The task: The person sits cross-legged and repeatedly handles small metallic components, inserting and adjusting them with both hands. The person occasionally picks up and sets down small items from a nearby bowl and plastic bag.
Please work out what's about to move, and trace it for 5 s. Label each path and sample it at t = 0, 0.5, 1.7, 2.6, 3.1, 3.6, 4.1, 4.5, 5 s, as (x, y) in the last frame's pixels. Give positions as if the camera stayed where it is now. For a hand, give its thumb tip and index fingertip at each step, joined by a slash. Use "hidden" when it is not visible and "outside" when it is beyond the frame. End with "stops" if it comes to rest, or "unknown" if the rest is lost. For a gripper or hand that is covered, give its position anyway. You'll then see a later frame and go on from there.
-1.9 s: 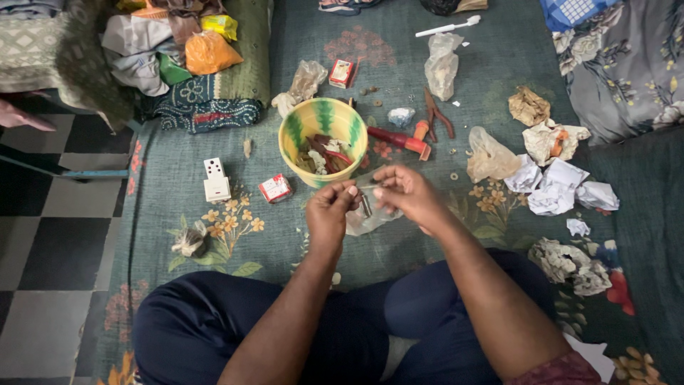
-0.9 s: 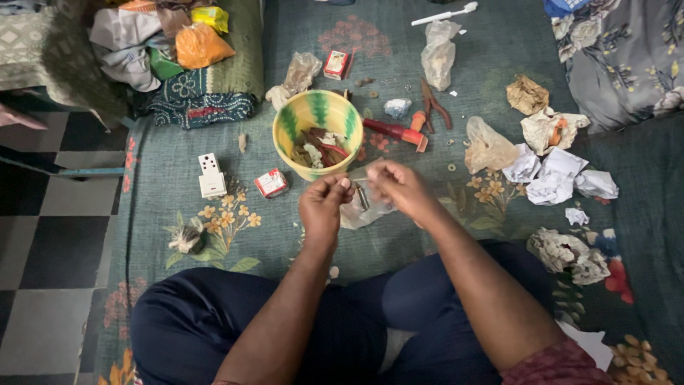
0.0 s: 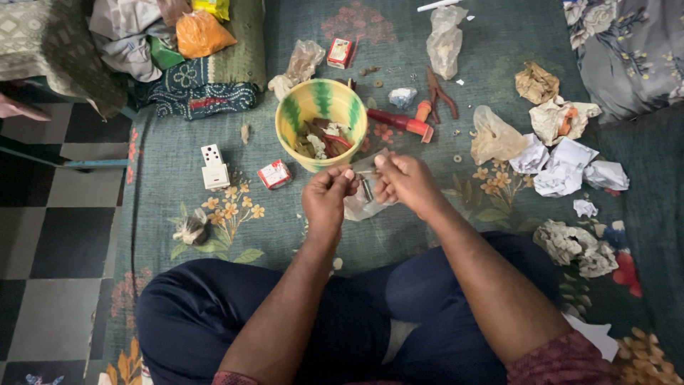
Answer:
right hand: (378, 161)/(374, 176) (377, 159)/(374, 178) (372, 171)/(372, 168) (373, 177)/(373, 172) (370, 177)/(371, 168) (370, 179)/(368, 172) (372, 177)/(371, 161) (365, 182)/(365, 173) (369, 175)/(368, 173)

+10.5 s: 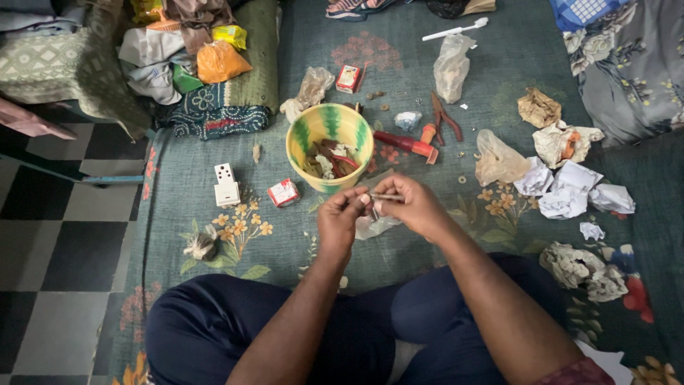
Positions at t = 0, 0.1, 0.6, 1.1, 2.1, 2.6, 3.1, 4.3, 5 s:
right hand: (377, 205)/(376, 196) (378, 201)/(375, 195) (375, 200)/(377, 191) (376, 191)/(377, 203) (379, 195)/(378, 198) (381, 202)/(379, 194) (378, 191)/(381, 195) (382, 198)/(378, 192) (381, 191)/(379, 201)

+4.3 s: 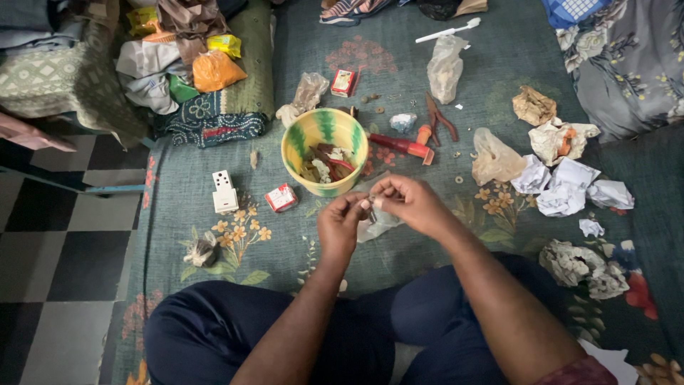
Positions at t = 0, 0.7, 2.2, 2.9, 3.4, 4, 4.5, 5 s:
left hand: (365, 201)/(367, 195) (370, 205)/(370, 198) (367, 201)/(369, 194) (364, 200)/(364, 204) (358, 197)/(362, 208) (365, 201)/(368, 200) (368, 201)/(365, 198) (369, 201)/(372, 199)

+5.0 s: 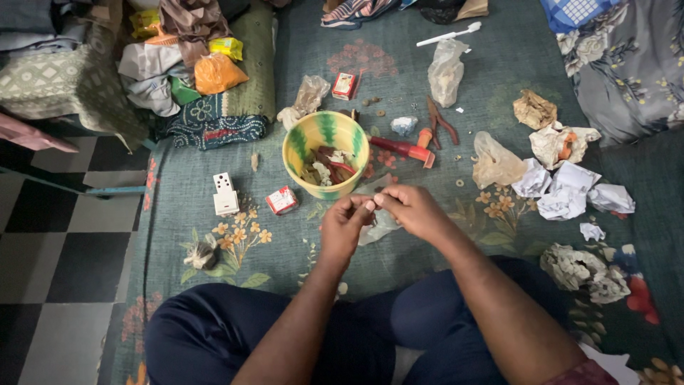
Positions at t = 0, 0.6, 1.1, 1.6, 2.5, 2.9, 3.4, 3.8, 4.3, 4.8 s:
left hand: (371, 204)/(374, 203) (376, 204)/(376, 199) (368, 204)/(367, 209) (363, 204)/(368, 216) (366, 204)/(368, 216) (363, 200)/(373, 218) (375, 211)/(372, 209) (377, 215)/(376, 206) (373, 211)/(367, 194) (376, 212)/(373, 189)

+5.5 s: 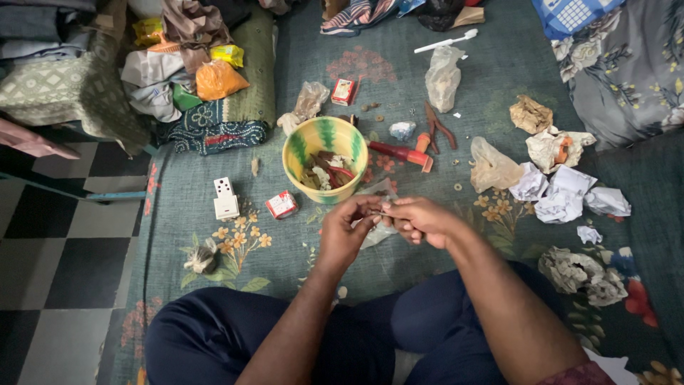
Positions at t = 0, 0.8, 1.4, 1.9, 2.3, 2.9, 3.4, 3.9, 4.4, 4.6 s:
thin metal bolt: (376, 213) (371, 216) (376, 212) (375, 211) (374, 211) (372, 211) (366, 211) (361, 204) (370, 212) (374, 212)
left hand: (378, 218)/(377, 200) (363, 210)/(367, 228) (373, 209)/(369, 217) (364, 209)/(373, 223) (363, 214)/(369, 230) (367, 207)/(365, 214) (361, 204)/(367, 221) (338, 197)/(351, 214) (362, 205)/(364, 218) (365, 206)/(366, 215)
right hand: (386, 206)/(388, 224) (373, 218)/(376, 227) (378, 207)/(374, 218) (373, 208)/(371, 212) (371, 213)/(377, 215) (376, 207)/(376, 223) (370, 214)/(375, 227) (382, 202)/(381, 211) (375, 217)/(374, 213) (380, 215)/(379, 211)

